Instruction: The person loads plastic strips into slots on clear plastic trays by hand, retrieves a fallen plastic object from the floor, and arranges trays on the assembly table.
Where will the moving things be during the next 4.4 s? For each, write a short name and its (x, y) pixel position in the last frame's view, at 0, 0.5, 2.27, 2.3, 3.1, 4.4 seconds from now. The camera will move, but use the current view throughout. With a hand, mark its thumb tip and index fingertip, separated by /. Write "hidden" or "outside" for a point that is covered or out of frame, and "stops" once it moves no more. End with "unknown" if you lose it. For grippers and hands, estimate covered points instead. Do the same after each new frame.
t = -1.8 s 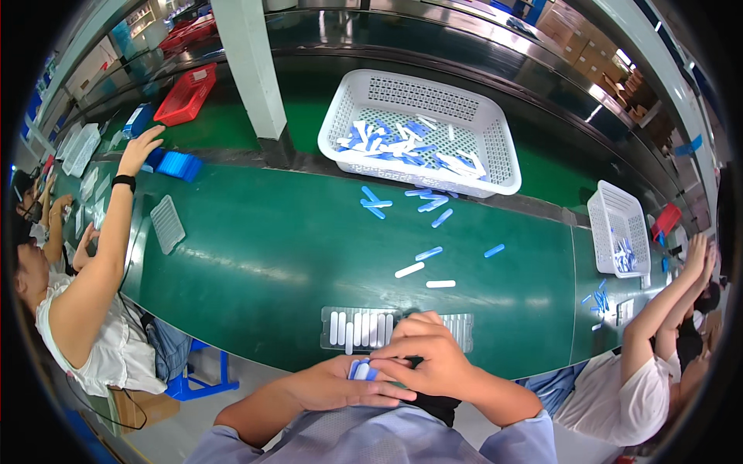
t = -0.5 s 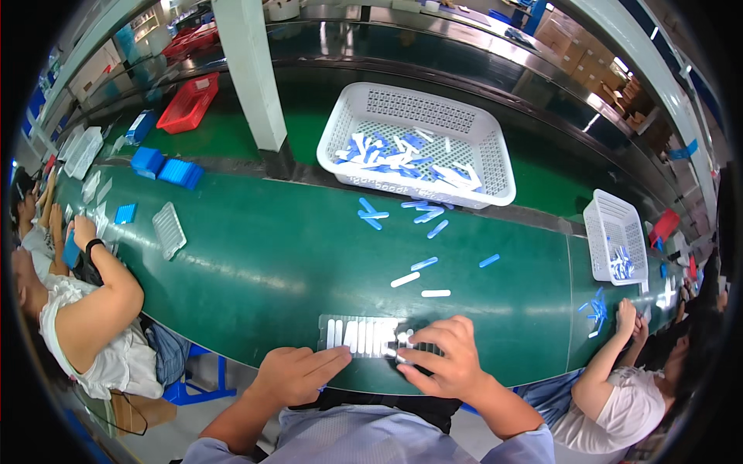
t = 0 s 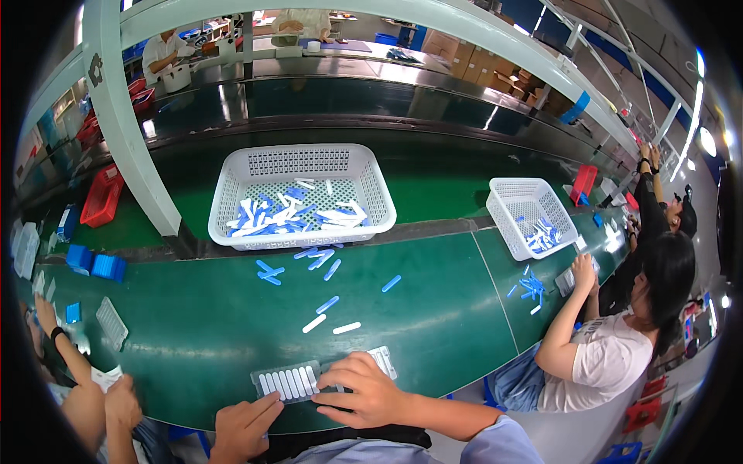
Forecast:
bunch of blue and white plastic strips: (297, 434) (316, 436) (279, 404) (279, 403) (236, 226) (239, 222)
white paper slip: hidden hidden (234, 278) (234, 276) (236, 285) (250, 262)
left hand: (269, 421)/(282, 404) (335, 436)/(343, 415) (283, 410)/(290, 398) (283, 410)/(290, 398) (238, 243)/(240, 228) (237, 230)/(236, 219)
right hand: (325, 408)/(320, 396) (323, 442)/(317, 432) (238, 310)/(235, 273) (239, 308)/(236, 271) (240, 306)/(240, 269) (250, 297)/(262, 259)

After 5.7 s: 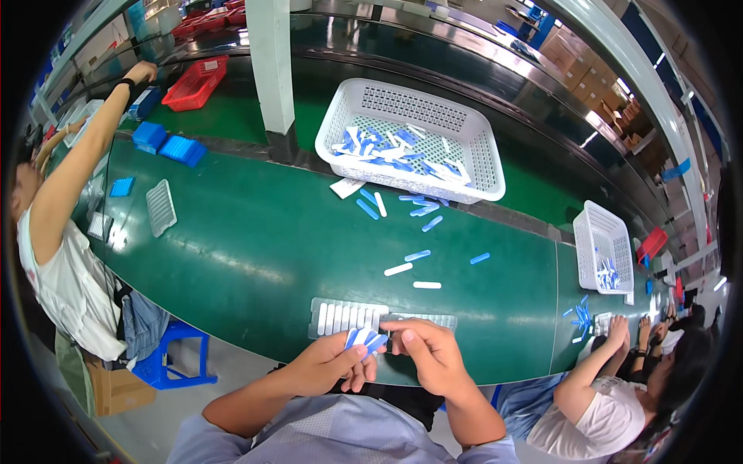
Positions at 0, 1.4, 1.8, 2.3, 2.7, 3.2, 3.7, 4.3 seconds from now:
bunch of blue and white plastic strips: (365, 341) (379, 356) (381, 359) (382, 348) (380, 349) (389, 353) (386, 351) (381, 352)
left hand: (363, 348)/(382, 350) (377, 359)/(394, 366) (379, 363)/(396, 366) (382, 355)/(395, 359) (380, 356)/(391, 359) (387, 361)/(401, 362) (386, 358)/(397, 361) (381, 358)/(391, 360)
right hand: (404, 333)/(386, 327) (412, 347)/(414, 343) (439, 326)/(435, 328) (458, 323)/(450, 322) (420, 335)/(417, 311) (421, 338)/(421, 334) (429, 334)/(427, 329) (427, 335)/(421, 306)

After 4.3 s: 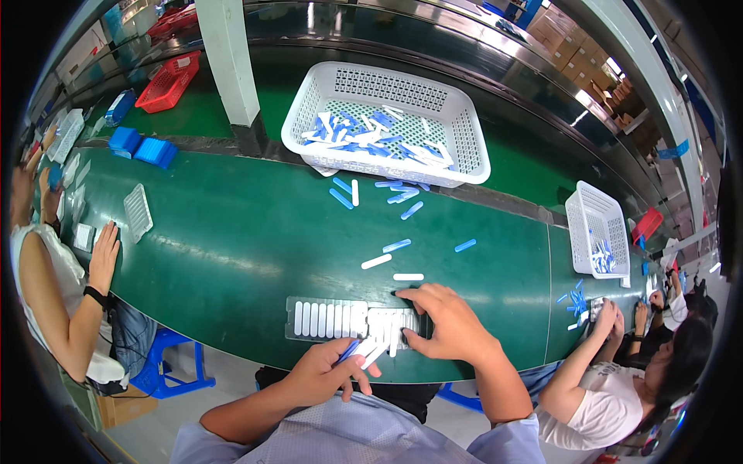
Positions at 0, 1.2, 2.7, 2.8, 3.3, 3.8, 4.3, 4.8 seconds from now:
bunch of blue and white plastic strips: (363, 350) (361, 350) (382, 342) (379, 341) (371, 345) (376, 351) (366, 353) (401, 357)
left hand: (363, 357)/(375, 357) (362, 355)/(374, 354) (377, 351)/(389, 351) (373, 350)/(386, 349) (371, 360)/(381, 358) (379, 357)/(389, 364) (368, 364)/(376, 361) (395, 358)/(405, 337)
right hand: (411, 330)/(404, 300) (395, 347)/(400, 325) (403, 337)/(403, 335) (420, 329)/(422, 328) (428, 322)/(425, 321) (395, 347)/(399, 341) (420, 352)/(423, 340) (449, 306)/(449, 297)

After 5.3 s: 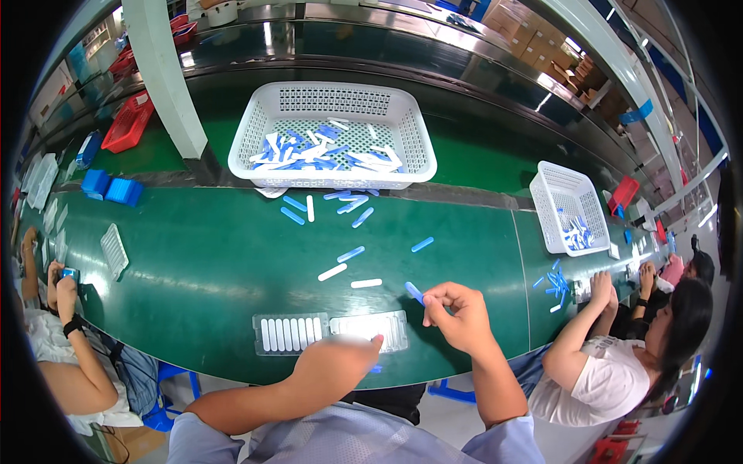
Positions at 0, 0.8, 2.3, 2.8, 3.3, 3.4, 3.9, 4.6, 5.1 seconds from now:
clear slotted plastic tray: (290, 334) (290, 334) (290, 334) (290, 334) (262, 331) (250, 328) (154, 309) stops
clear slotted plastic tray: (369, 332) (369, 332) (369, 332) (370, 334) (353, 324) (342, 323) (226, 302) (209, 307) (209, 307)
clear slotted plastic tray: hidden hidden (132, 291) (132, 291) (132, 291) (132, 291) (132, 291) (128, 293) (345, 340)
bunch of blue and white plastic strips: (374, 369) (325, 307) (319, 291) (267, 339) (180, 355) (168, 358) (131, 368) (143, 382) (220, 377)
white and blue plastic strip: (332, 271) (332, 271) (333, 279) (299, 315) (199, 325) (185, 329) (133, 342) (144, 358) (215, 360)
white and blue plastic strip: (366, 283) (366, 283) (397, 340) (397, 333) hidden hidden hidden hidden hidden
white and blue plastic strip: (414, 292) (389, 331) (389, 331) hidden hidden hidden hidden hidden hidden
left hand: (359, 367)/(379, 338) (332, 312)/(328, 296) (322, 288)/(318, 286) (288, 327)/(284, 323) (192, 336)/(189, 336) (179, 339)/(176, 340) (131, 350)/(135, 354) (144, 366)/(144, 367) (230, 360)/(225, 358)
right hand: (427, 300)/(425, 302) (398, 313)/(388, 291) (403, 333)/(390, 299) (401, 356)/(393, 336) (381, 346)/(374, 327) (371, 347)/(360, 327) (244, 330)/(239, 305) (132, 279)/(148, 265) (334, 338)/(323, 312)

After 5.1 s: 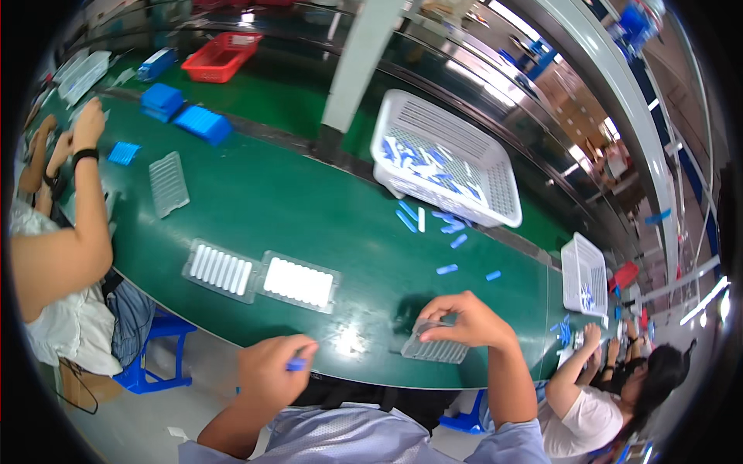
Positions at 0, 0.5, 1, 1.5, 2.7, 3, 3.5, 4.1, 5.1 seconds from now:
clear slotted plastic tray: (437, 341) (435, 322) (435, 325) (441, 317) stops
bunch of blue and white plastic strips: (296, 364) (390, 368) (397, 319) (397, 320) (395, 347) (393, 346) (396, 353) (399, 351) (393, 299)
white and blue plastic strip: (280, 343) (413, 345) (464, 294) hidden hidden (419, 317) stops
blue and white plastic strip: (447, 269) (447, 269) (447, 269) (447, 269) (447, 269) (443, 270) (436, 274) (444, 275) (439, 288)
left hand: (313, 347)/(309, 344) (401, 358)/(400, 351) (398, 343)/(407, 301) (406, 343)/(410, 300) (398, 345)/(412, 321) (400, 345)/(409, 324) (403, 346)/(408, 332) (405, 346)/(407, 333) (421, 302)/(423, 302)
right hand: (425, 338)/(419, 314) (426, 344)/(420, 338) (474, 286)/(462, 300) (435, 322)/(439, 314) (439, 333)/(439, 308) (441, 276)/(455, 265) (444, 292)/(450, 293) (440, 284)/(456, 276) (453, 292)/(449, 294)

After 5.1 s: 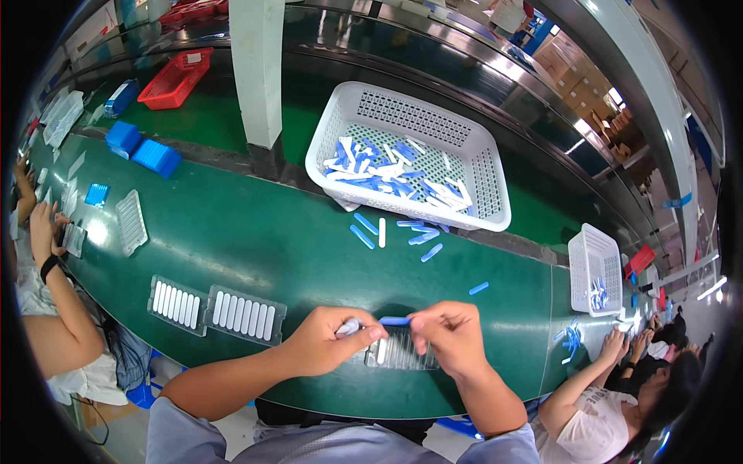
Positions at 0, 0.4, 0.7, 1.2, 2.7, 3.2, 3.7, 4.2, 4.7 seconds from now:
bunch of blue and white plastic strips: (347, 328) (356, 310) (353, 310) (370, 339) (378, 344) (373, 339) (372, 329) (378, 332) (371, 331)
blue and white plastic strip: (395, 320) (413, 334) (391, 343) hidden hidden hidden hidden hidden hidden
left hand: (378, 333)/(385, 330) (362, 319)/(381, 318) (358, 319)/(376, 321) (378, 339)/(389, 349) (376, 331)/(384, 350) (372, 342)/(393, 344) (373, 338)/(387, 332) (377, 339)/(393, 333) (371, 331)/(384, 331)
right hand: (416, 321)/(412, 324) (432, 317)/(428, 319) (394, 345)/(389, 327) (386, 339)/(383, 322) (390, 352)/(386, 336) (394, 355)/(384, 324) (426, 352)/(427, 346) (419, 353)/(424, 333) (412, 366)/(415, 357)

